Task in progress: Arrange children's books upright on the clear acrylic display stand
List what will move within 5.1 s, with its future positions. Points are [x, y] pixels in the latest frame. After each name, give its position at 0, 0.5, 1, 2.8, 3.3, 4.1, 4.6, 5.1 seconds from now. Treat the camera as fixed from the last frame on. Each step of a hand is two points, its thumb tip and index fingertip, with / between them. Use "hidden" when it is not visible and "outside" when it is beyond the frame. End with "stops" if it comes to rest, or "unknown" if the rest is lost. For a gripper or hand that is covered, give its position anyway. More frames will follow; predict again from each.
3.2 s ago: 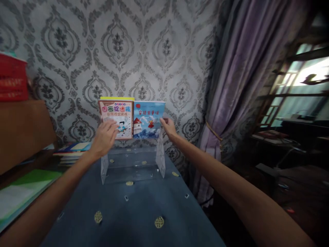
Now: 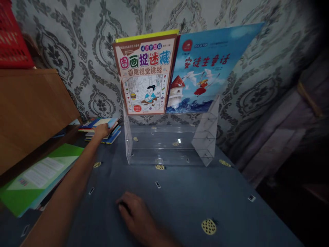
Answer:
small blue carp picture book: [99, 123] [99, 125] [100, 125] [96, 130] [91, 139] outside outside outside
left hand: [113, 127]/[107, 128] [110, 130]/[107, 128] [110, 129]/[108, 128] [100, 131]/[93, 131] [83, 144]/[83, 141] outside/[97, 224] outside/[116, 235] outside/[115, 231]
right hand: [120, 207]/[114, 208] [120, 207]/[114, 209] [119, 207]/[115, 210] [119, 207]/[113, 209] [119, 206]/[113, 208] [134, 216]/[134, 204] outside/[119, 228] [126, 201]/[129, 181]

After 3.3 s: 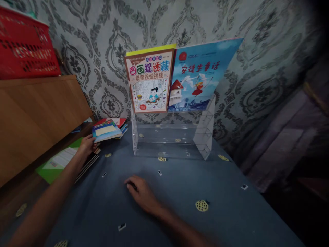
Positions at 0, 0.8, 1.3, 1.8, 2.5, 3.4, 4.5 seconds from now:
small blue carp picture book: [106, 131] [132, 201] [148, 213] stops
left hand: [98, 137]/[97, 135] [109, 223]/[110, 199] [126, 234]/[125, 207] [125, 233]/[125, 205] [149, 190]/[146, 172] [148, 162]/[144, 165] [148, 243]/[151, 214]
right hand: [128, 185]/[123, 186] [140, 192]/[140, 185] [130, 215]/[128, 200] [133, 183]/[135, 169] [151, 184]/[150, 171] [151, 183]/[150, 171] [151, 203]/[152, 182]

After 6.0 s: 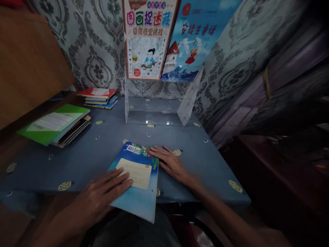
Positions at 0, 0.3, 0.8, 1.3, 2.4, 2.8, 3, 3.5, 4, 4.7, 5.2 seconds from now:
small blue carp picture book: [135, 175] [130, 150] [136, 153] stops
left hand: [115, 196]/[131, 181] [102, 165]/[111, 159] [112, 147]/[109, 138] [122, 151]/[121, 143] [122, 152]/[120, 143] [122, 151]/[121, 143] [123, 151]/[120, 143] [123, 152]/[119, 140] [122, 150]/[118, 139] [121, 150]/[117, 134] [126, 150]/[124, 140]
right hand: [155, 160]/[147, 151] [159, 143]/[157, 139] [149, 136]/[150, 139] [128, 144]/[122, 139] [125, 146]/[124, 136] [144, 145]/[145, 135] [144, 146]/[146, 135] [145, 145]/[146, 135] [145, 145]/[148, 135] [127, 146]/[126, 138] [155, 146]/[150, 139]

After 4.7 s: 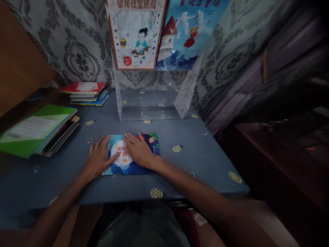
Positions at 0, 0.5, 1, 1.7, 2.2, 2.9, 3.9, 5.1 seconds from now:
left hand: [118, 154]/[111, 136] [123, 153]/[119, 141] [152, 166]/[160, 161] [151, 175]/[155, 168] [128, 159]/[130, 152] [103, 178]/[106, 174] [105, 175]/[107, 167] [115, 148]/[123, 145]
right hand: [123, 148]/[121, 139] [154, 145]/[147, 137] [156, 144]/[148, 135] [149, 164]/[147, 139] [153, 174]/[146, 141] [104, 176]/[94, 167] [123, 142]/[118, 136] [140, 131]/[139, 128]

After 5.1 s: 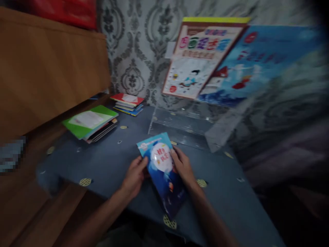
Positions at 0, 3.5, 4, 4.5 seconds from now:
small blue carp picture book: [163, 170] [249, 79] [240, 86] [232, 92]
left hand: [151, 157]/[153, 156] [217, 89]/[219, 78] unknown
right hand: [171, 150]/[168, 147] [290, 79]/[280, 71] unknown

